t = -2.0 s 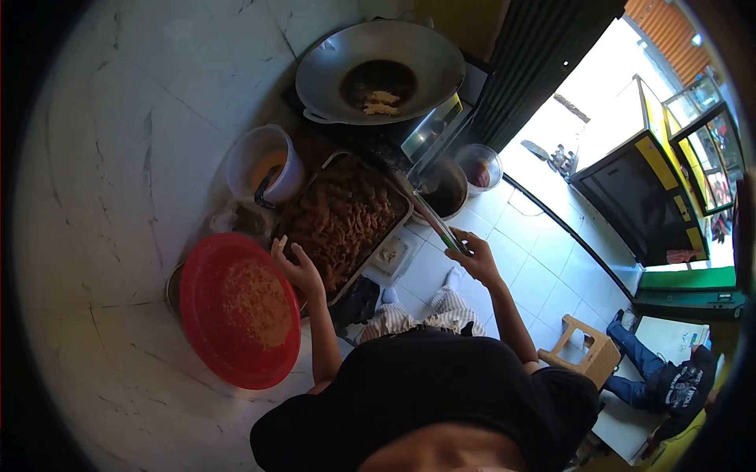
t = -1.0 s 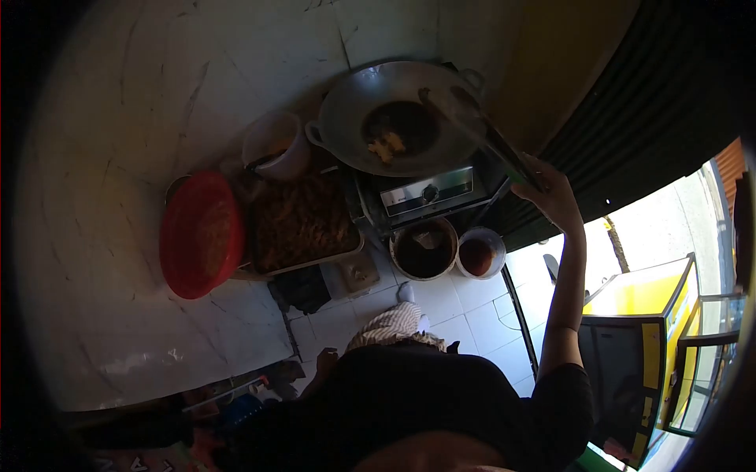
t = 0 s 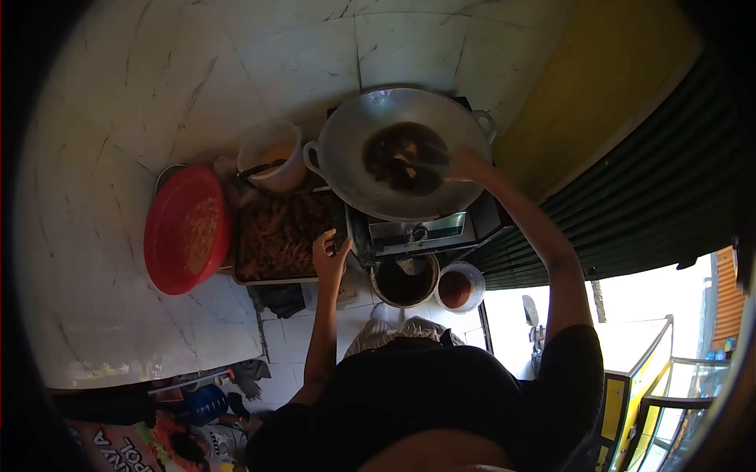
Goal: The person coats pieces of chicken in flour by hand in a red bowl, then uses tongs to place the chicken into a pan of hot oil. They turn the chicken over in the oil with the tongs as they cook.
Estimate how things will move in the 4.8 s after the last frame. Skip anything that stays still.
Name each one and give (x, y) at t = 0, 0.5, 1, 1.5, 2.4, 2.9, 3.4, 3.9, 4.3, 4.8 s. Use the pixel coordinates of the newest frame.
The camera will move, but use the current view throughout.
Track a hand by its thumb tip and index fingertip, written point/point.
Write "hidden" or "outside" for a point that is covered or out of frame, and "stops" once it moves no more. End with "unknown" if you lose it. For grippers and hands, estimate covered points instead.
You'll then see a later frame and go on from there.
metal tongs with green grips: (432, 162) (445, 163) (434, 175) (427, 169) (441, 172) (432, 166) (436, 173) (425, 172) (466, 167) (494, 163)
left hand: (350, 241)/(333, 231) (348, 244)/(336, 234) (348, 244)/(338, 235) (348, 244)/(338, 237) (348, 244)/(338, 237) (347, 244)/(339, 237) (348, 245)/(339, 238) (359, 248)/(351, 242) (424, 249)/(416, 241) (417, 235)/(415, 229)
right hand: (446, 181)/(455, 166) (461, 183)/(469, 162) (454, 198)/(455, 181) (451, 192)/(450, 182) (461, 183)/(469, 181) (442, 183)/(454, 173) (450, 187)/(464, 183) (444, 192)/(452, 178) (487, 190)/(490, 176) (514, 191)/(517, 172)

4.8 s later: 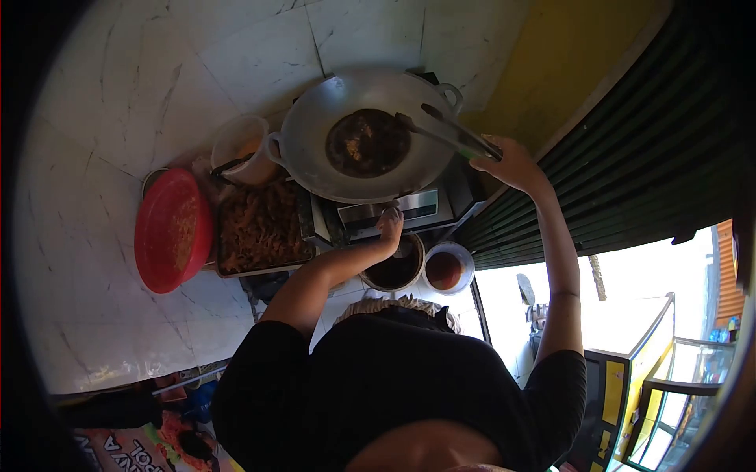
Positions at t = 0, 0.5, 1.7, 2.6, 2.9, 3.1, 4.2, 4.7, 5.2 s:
metal tongs with green grips: (451, 135) (419, 136) (396, 151) (422, 141) (419, 134) (404, 135) (385, 144) (386, 146) (398, 156)
left hand: (391, 217)/(389, 210) (365, 257)/(357, 244) (317, 228)/(299, 217) (317, 228)/(301, 219) stops
right hand: (474, 162)/(479, 142) (436, 153)/(442, 139) (417, 165)/(420, 155) (433, 140)/(439, 143) (429, 142)/(441, 145) (411, 141)/(426, 144) (397, 162)/(406, 149) (404, 161)/(415, 151) (417, 169)/(428, 156)

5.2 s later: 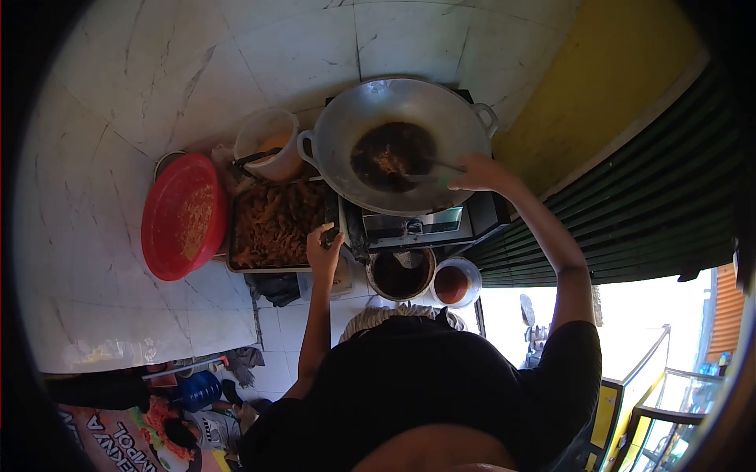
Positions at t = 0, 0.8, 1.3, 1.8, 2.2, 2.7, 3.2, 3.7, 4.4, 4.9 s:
metal tongs with green grips: (435, 172) (431, 154) (429, 150) (416, 157) (422, 169) (413, 157) (426, 166) (399, 146) (429, 166) (414, 166)
battered chicken pieces: (387, 162) (383, 152) (387, 151) (385, 148) (382, 150) (381, 141) (376, 142) (382, 141) (399, 161) (385, 152)
right hand: (453, 188)/(463, 175) (451, 171)/(463, 167) (450, 167)/(463, 166) (433, 175)/(445, 165) (440, 186)/(450, 176) (427, 176)/(438, 168) (440, 183)/(451, 174) (413, 165)/(424, 157) (444, 183)/(458, 172) (430, 181)/(441, 175)

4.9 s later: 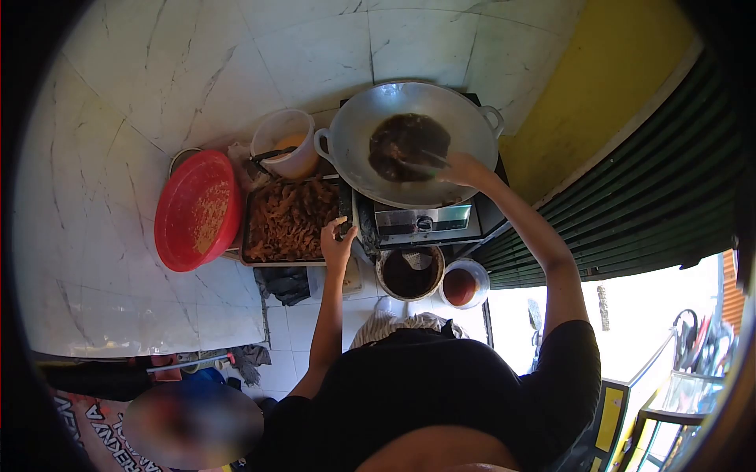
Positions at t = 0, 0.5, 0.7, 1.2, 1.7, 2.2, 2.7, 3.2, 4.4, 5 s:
metal tongs with green grips: (425, 163) (425, 161) (431, 161) (453, 169) (453, 159) (359, 149) (278, 214) (311, 203) (323, 215) (323, 215)
battered chicken pieces: (397, 152) (401, 150) (400, 150) (412, 153) (412, 156) (416, 155) stops
left hand: (355, 227)/(344, 219) (354, 228)/(344, 219) (354, 228)/(344, 219) (355, 228)/(345, 219) (349, 232)/(337, 227) (358, 397)/(357, 402) (301, 397)/(300, 398) (210, 251)/(200, 246) (230, 231)/(227, 208) (198, 216)/(206, 211)
right hand: (440, 177)/(451, 172) (438, 175)/(449, 170) (444, 175)/(456, 171) (465, 180)/(479, 176) (478, 171)/(484, 173) (392, 168)/(391, 162) (294, 234)/(299, 230) (308, 227)/(321, 225) (243, 177)/(247, 177) (275, 176)/(278, 172)

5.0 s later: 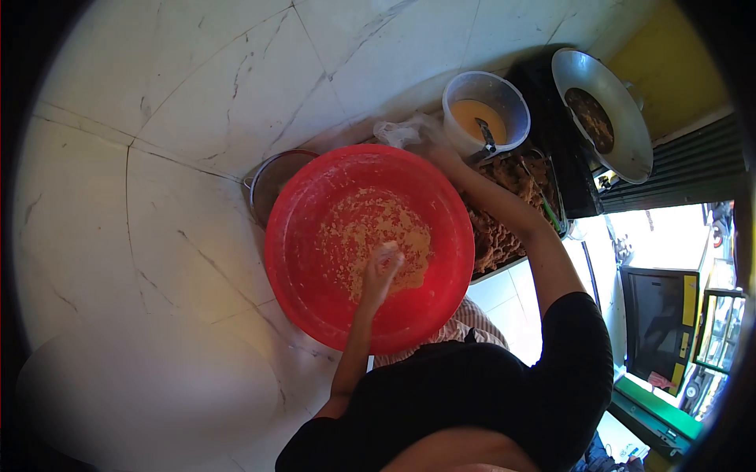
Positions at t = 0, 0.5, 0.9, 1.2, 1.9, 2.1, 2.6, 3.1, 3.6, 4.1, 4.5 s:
raw chicken foot: hidden hidden (424, 156) (387, 223) (364, 260) (370, 277) (365, 278) stops
left hand: (400, 257)/(392, 244) (434, 271)/(428, 258) (403, 256)/(391, 242) (400, 244)/(386, 228) (374, 275)/(369, 268) (360, 274)/(346, 271) (400, 209)/(379, 199) (415, 151)/(399, 130) (422, 161)/(409, 137) (425, 164)/(414, 140) (428, 165)/(417, 144)
right hand: (429, 161)/(429, 155) (428, 137)/(429, 135) (437, 152)/(430, 149) (408, 217)/(399, 208) (407, 236)/(399, 220) (430, 221)/(422, 207) (459, 178)/(453, 168) (418, 156)/(424, 136) (422, 166)/(423, 156) (424, 162)/(426, 156) (418, 169)/(418, 159)

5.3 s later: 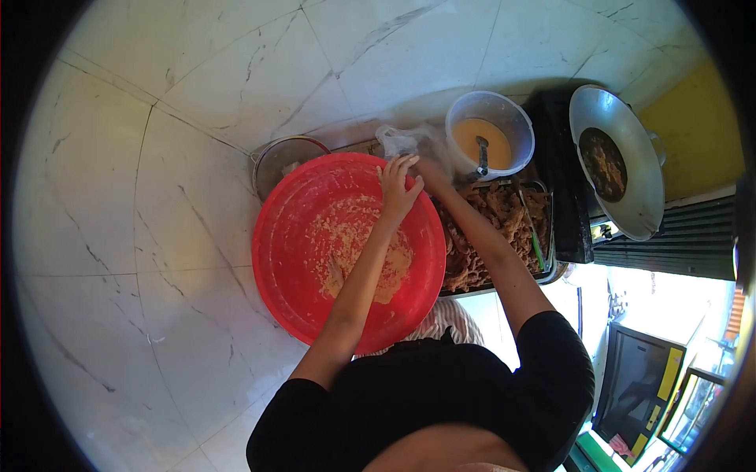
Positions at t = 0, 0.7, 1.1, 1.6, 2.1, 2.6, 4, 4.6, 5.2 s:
raw chicken foot: hidden hidden (424, 157) (371, 215) (379, 252) (363, 276) (363, 276) (355, 291) (386, 268)
left hand: (421, 178)/(416, 159) (420, 179)/(414, 160) (374, 230)/(375, 220) (352, 237)/(344, 219) (344, 273)/(334, 262) (296, 302)/(288, 295) (285, 289)/(280, 281) (282, 290)/(282, 283) (279, 287)/(286, 281)
right hand: (410, 173)/(408, 163) (415, 166)/(418, 159) (427, 163)/(431, 152) (371, 241)/(373, 212) (383, 251)/(385, 249) (377, 262)/(375, 254) (321, 252)/(325, 253) (357, 300)/(357, 291) (375, 270)/(367, 258)

